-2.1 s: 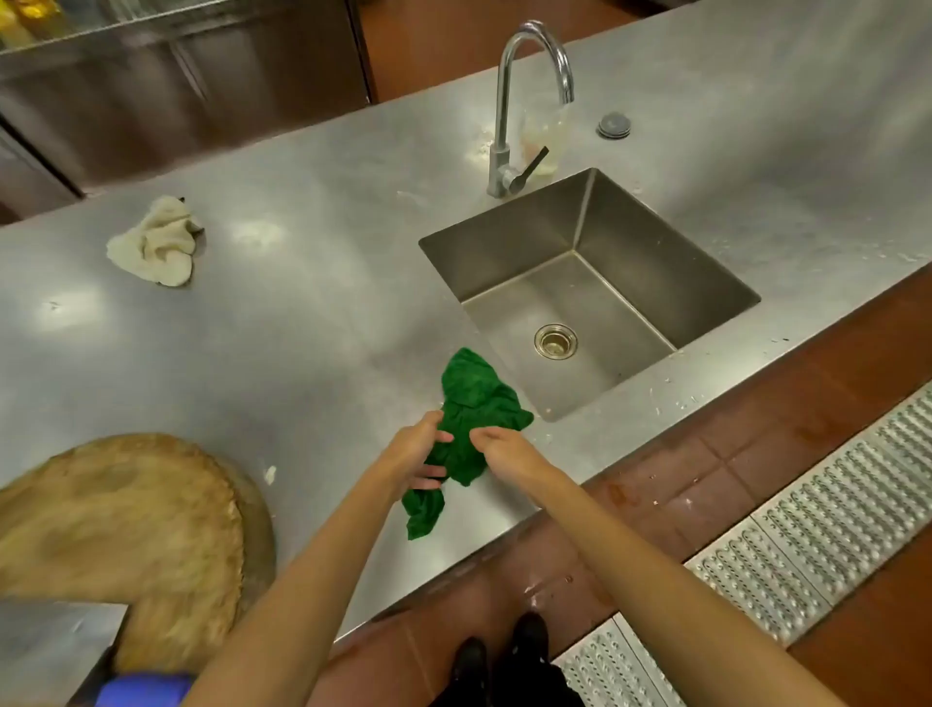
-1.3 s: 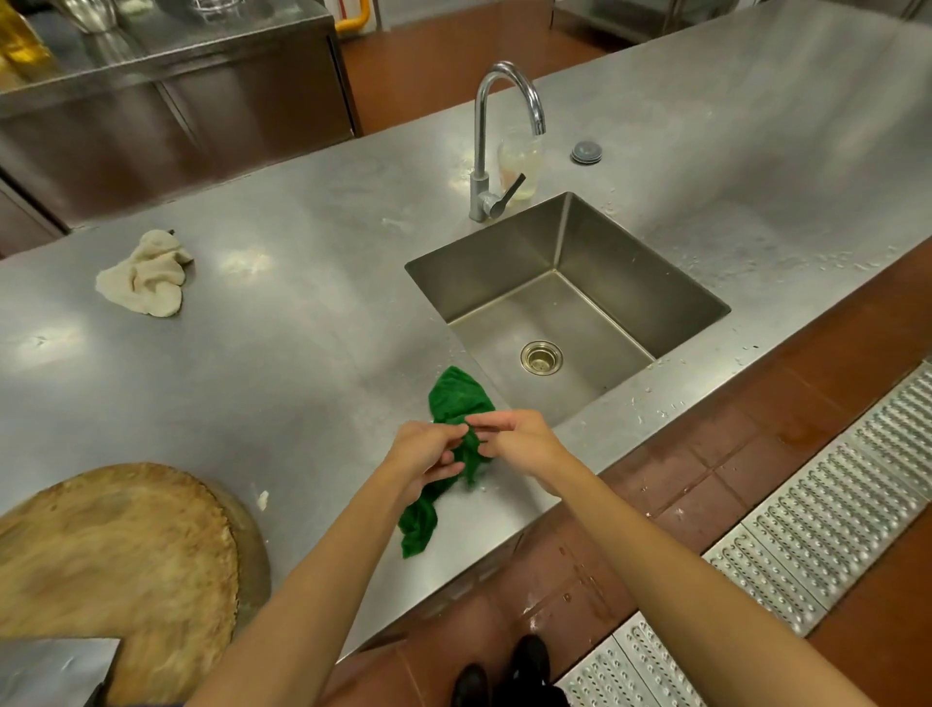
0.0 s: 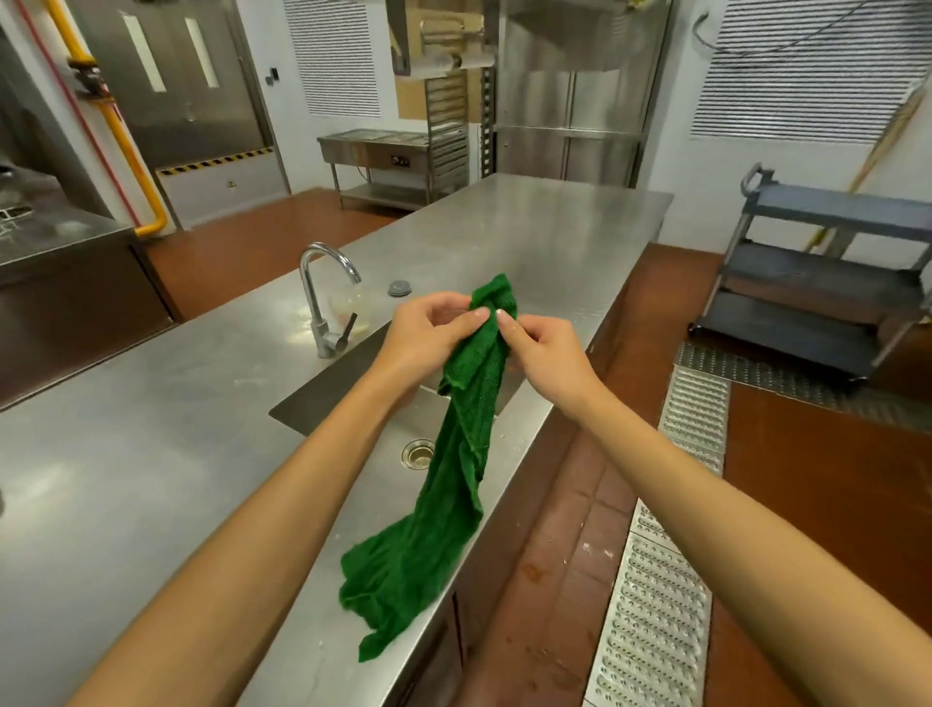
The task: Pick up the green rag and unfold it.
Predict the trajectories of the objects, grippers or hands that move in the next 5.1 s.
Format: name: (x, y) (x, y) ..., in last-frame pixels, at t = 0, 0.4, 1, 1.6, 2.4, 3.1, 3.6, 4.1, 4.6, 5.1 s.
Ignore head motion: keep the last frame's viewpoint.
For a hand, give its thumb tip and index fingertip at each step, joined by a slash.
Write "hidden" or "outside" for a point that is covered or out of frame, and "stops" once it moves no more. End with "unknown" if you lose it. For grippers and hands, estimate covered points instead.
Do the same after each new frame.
green rag: (451, 474) (584, 444) (871, 300) (910, 346) (873, 239) (868, 228) (866, 223) (860, 200) (858, 190) (871, 174)
left hand: (484, 311)/(483, 308) (628, 265)/(633, 275) (904, 223)/(877, 206) (891, 268)/outside (854, 214)/(850, 221) (850, 199)/(835, 210) (876, 173)/(850, 193) (829, 180)/(834, 183) (840, 163)/(847, 158) (837, 159)/(839, 157)
right hand: (500, 311)/(508, 355) (665, 281)/(667, 330) (920, 202)/(868, 227) outside outside outside/(928, 197) (928, 227)/outside outside/(926, 173) (926, 177)/outside outside/(920, 156)

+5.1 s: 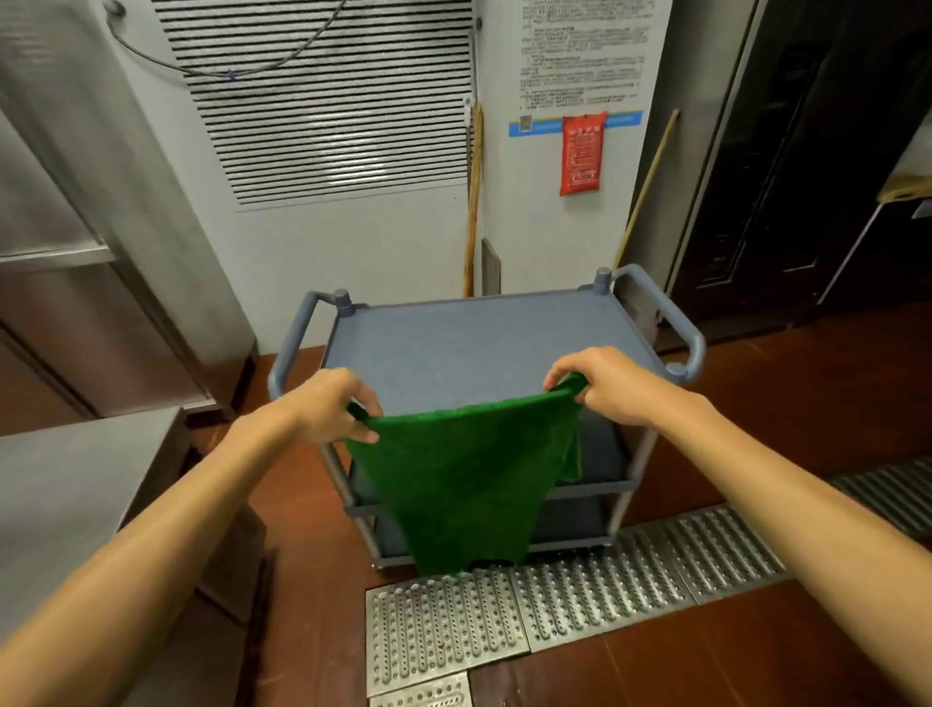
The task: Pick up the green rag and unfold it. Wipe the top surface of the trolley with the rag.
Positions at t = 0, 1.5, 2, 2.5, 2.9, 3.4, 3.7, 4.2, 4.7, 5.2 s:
green rag: (469, 474) (404, 397) (410, 396) (407, 393) (405, 387) (407, 384) (409, 383) (410, 387) (400, 391) (388, 385)
left hand: (372, 438)/(376, 418) (364, 359)/(364, 360) (389, 399)/(381, 393) (390, 396)/(385, 388) (376, 395)/(354, 374) (377, 395)/(358, 376) (364, 372)/(349, 367) (332, 361)/(318, 355) (327, 360)/(322, 359) (326, 350)/(323, 356)
right hand: (590, 392)/(550, 394) (460, 357)/(452, 358) (423, 398)/(430, 386) (412, 393)/(429, 376) (412, 386)/(430, 368) (409, 370)/(425, 354) (408, 369)/(423, 352) (392, 395)/(424, 373) (381, 382)/(410, 363) (365, 362)/(390, 344)

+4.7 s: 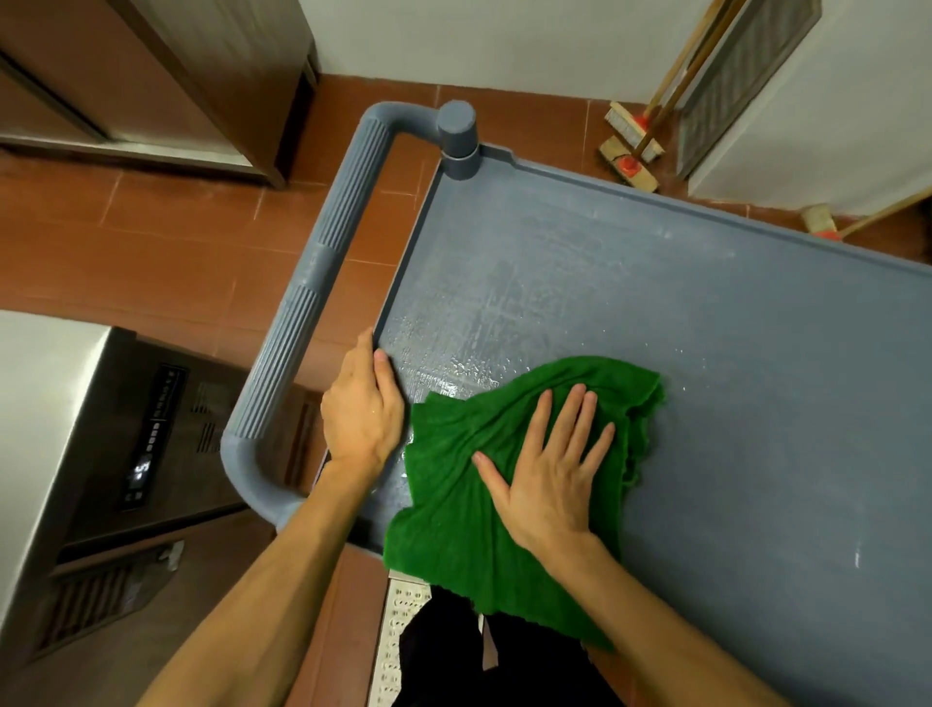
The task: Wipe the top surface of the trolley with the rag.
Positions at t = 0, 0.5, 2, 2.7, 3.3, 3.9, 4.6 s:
green rag: (513, 493) (492, 457) (474, 337) (455, 380) (465, 440) (556, 497) (629, 555)
left hand: (376, 353)/(367, 330) (374, 343)/(371, 323) (384, 323)/(373, 301) (407, 331)/(384, 330) (399, 336)/(371, 310) (402, 339)/(373, 312) (390, 375)/(353, 345)
right hand: (480, 449)/(552, 399) (457, 370)/(524, 324) (438, 280)/(485, 238) (396, 406)/(439, 337) (454, 495)/(452, 423) (625, 582)/(564, 512) (630, 601)/(625, 529)

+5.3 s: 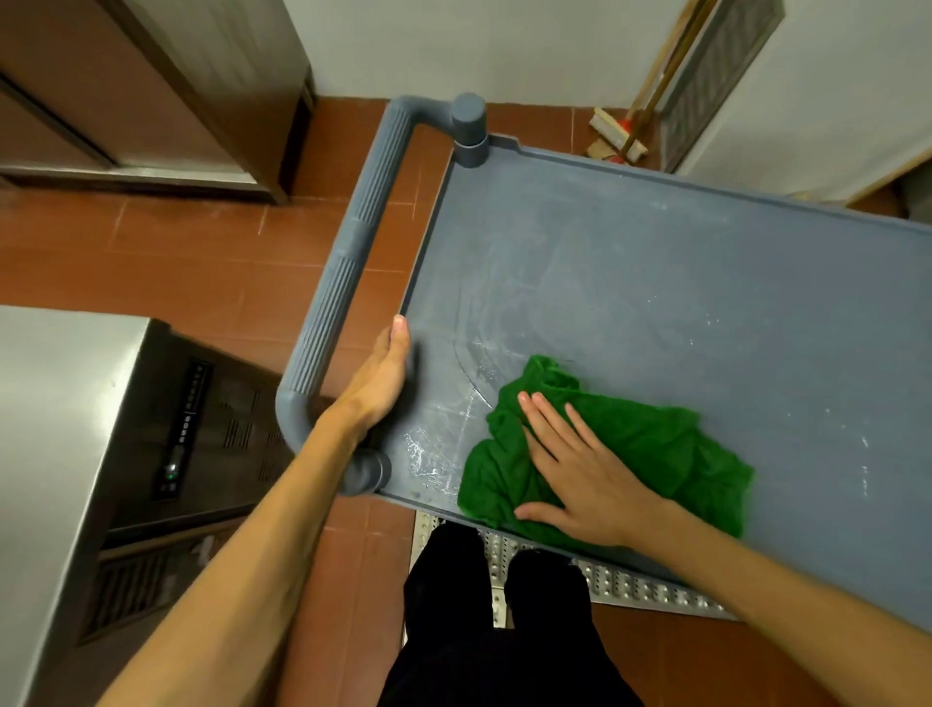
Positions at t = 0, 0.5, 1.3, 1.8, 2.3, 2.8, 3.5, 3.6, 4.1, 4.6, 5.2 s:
green rag: (590, 459) (533, 436) (524, 428) (525, 431) (540, 440) (574, 461) (595, 462) (597, 460) (669, 459) (854, 460) outside
left hand: (400, 314)/(394, 318) (396, 312)/(399, 317) (385, 309)/(402, 319) (412, 325)/(390, 321) (436, 330)/(383, 324) (438, 334)/(370, 327) (602, 384)/(598, 346) (647, 370)/(643, 339) (655, 368)/(640, 346) (659, 370)/(641, 348) (725, 442)/(703, 378)
right hand: (512, 506)/(523, 416) (409, 471)/(423, 384) (394, 412)/(415, 365) (387, 483)/(419, 384) (433, 503)/(449, 412) (539, 523)/(534, 440) (596, 498)/(575, 437) (598, 498)/(574, 434) (683, 488)/(654, 425) (871, 503)/(866, 438) outside

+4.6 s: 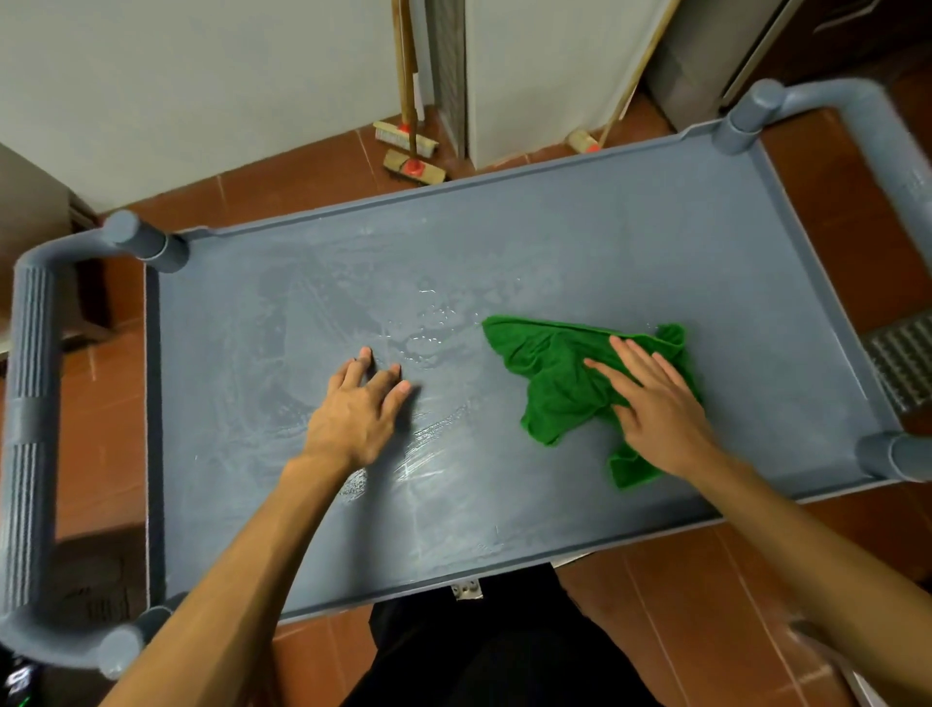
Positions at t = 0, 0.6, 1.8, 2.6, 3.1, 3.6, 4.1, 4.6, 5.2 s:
green rag: (597, 382) (649, 361) (464, 344) (313, 400) (275, 445) (282, 439) (280, 420) (255, 371) (197, 416)
left hand: (401, 386)/(394, 367) (474, 426)/(444, 374) (392, 446)/(398, 416) (235, 446)/(232, 412) (165, 517)/(167, 478) (248, 467)/(241, 415) (232, 494)/(215, 436) (236, 491)/(207, 432) (219, 492)/(213, 443)
right hand: (623, 412)/(596, 360) (648, 381)/(685, 322) (392, 367)/(426, 326) (254, 471)/(262, 401) (300, 472)/(323, 417) (277, 443)/(331, 386) (284, 406)/(337, 356) (259, 319)/(297, 270) (134, 416)/(146, 374)

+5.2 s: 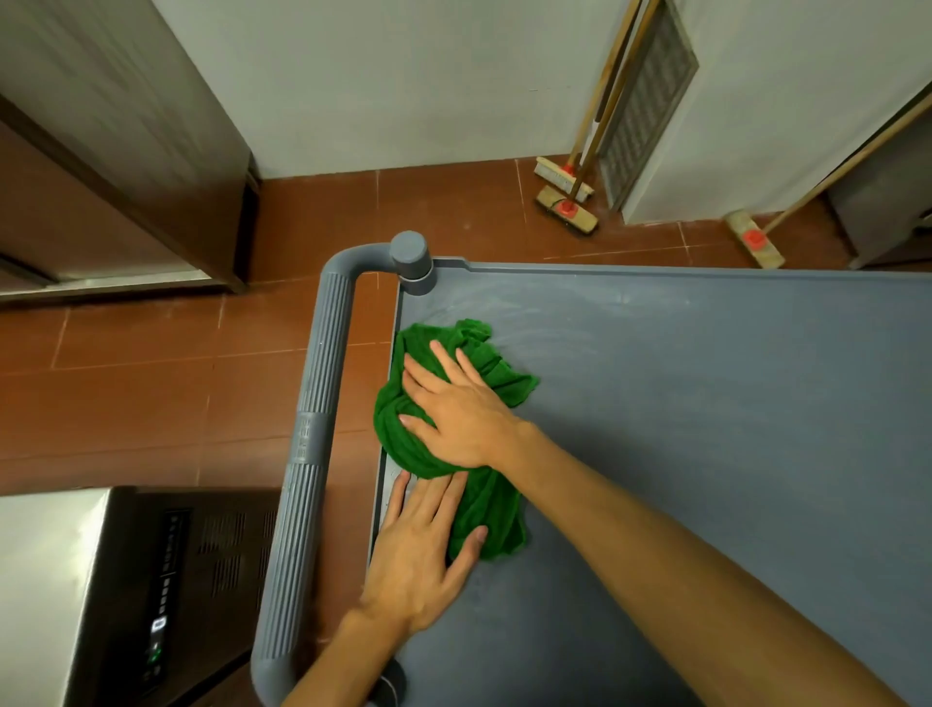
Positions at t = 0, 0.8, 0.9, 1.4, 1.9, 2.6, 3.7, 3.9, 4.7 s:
green rag: (459, 430) (478, 414) (488, 405) (554, 381) (606, 370) (683, 372) (713, 422) (703, 428) (712, 472)
left hand: (480, 522)/(468, 463) (464, 514)/(442, 453) (465, 514)/(443, 453) (520, 444)/(474, 392) (531, 438)/(477, 384) (598, 409)/(561, 371) (683, 492)/(648, 397) (680, 490)/(646, 397) (664, 518)/(631, 430)
right hand: (402, 413)/(405, 369) (492, 356)/(492, 309) (515, 348)/(517, 302) (606, 337)/(622, 295) (754, 341)/(788, 309) (886, 375)/(907, 335) (733, 453)/(737, 440) (733, 466)/(734, 446) (768, 556)/(746, 495)

